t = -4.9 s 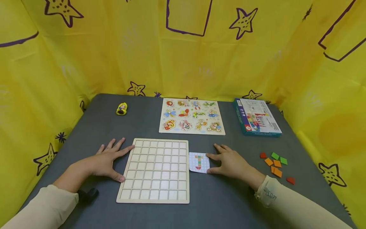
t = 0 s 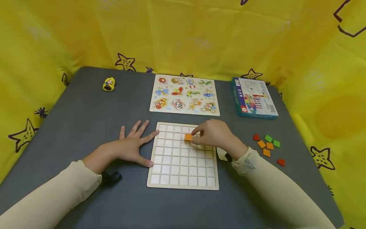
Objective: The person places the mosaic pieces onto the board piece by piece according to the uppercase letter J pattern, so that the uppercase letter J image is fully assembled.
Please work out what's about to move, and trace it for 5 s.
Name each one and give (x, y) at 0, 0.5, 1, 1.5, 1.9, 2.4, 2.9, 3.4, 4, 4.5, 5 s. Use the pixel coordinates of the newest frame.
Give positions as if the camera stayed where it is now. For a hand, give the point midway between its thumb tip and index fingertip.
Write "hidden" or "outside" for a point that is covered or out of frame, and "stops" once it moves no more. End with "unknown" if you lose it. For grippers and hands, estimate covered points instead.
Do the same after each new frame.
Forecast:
orange square tile: (188, 137) (178, 135) stops
orange square tile: (270, 146) (270, 146) (270, 146) (270, 146) (270, 146) (270, 146) (270, 146) (269, 145) (258, 140) (205, 137) (193, 136)
right hand: (191, 140) (179, 137) (178, 137) (177, 138) (177, 136) (226, 135) (275, 146) (270, 146) (259, 143) (205, 138) (192, 137)

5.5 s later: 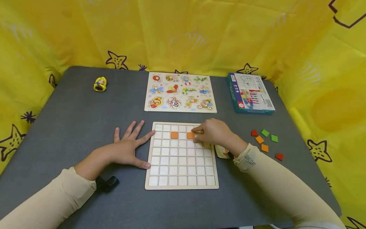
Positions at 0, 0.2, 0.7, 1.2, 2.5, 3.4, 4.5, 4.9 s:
green square tile: (274, 138) (274, 138) (274, 138) (274, 138) (214, 127) (184, 134) stops
right hand: (190, 137) (192, 136) (241, 130) (275, 137) (215, 129) (184, 136) (247, 126) (269, 133)

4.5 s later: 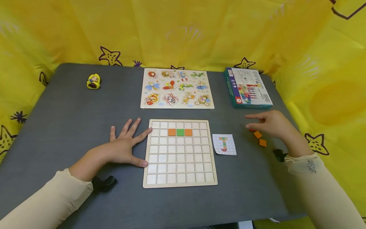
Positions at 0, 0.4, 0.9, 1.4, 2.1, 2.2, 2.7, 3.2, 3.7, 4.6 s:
orange square tile: (263, 142) (263, 142) (263, 142) (263, 141) (189, 138) (184, 138) (181, 140) stops
right hand: (245, 122) (267, 128) (266, 146) (265, 144) (191, 141) (185, 140) (181, 142) (180, 142) (180, 141) (255, 132)

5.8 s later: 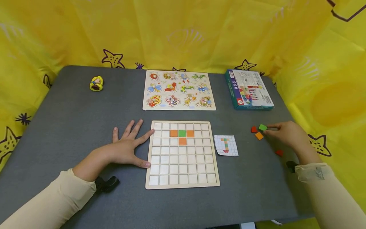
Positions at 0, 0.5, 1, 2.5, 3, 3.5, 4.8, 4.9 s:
orange square tile: (259, 135) (259, 135) (259, 135) (259, 135) (259, 135) (259, 135) (228, 142) (212, 148)
green square tile: (262, 127) (222, 131) (187, 147) (182, 149) stops
right hand: (264, 130) (225, 134) (188, 149) (183, 152) (205, 142) (255, 128) (229, 144) (215, 149)

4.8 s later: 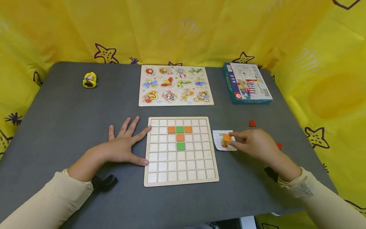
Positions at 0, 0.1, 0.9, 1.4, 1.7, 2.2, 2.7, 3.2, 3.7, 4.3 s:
orange square tile: (227, 137) (211, 144) (182, 154) stops
red quarter-circle tile: (279, 146) (279, 146) (279, 146) (279, 146) (279, 146) (279, 146) (272, 142) (265, 139) (266, 139) (260, 139)
right hand: (228, 140) (214, 145) (181, 156) (182, 157) (182, 156) (215, 138) unknown

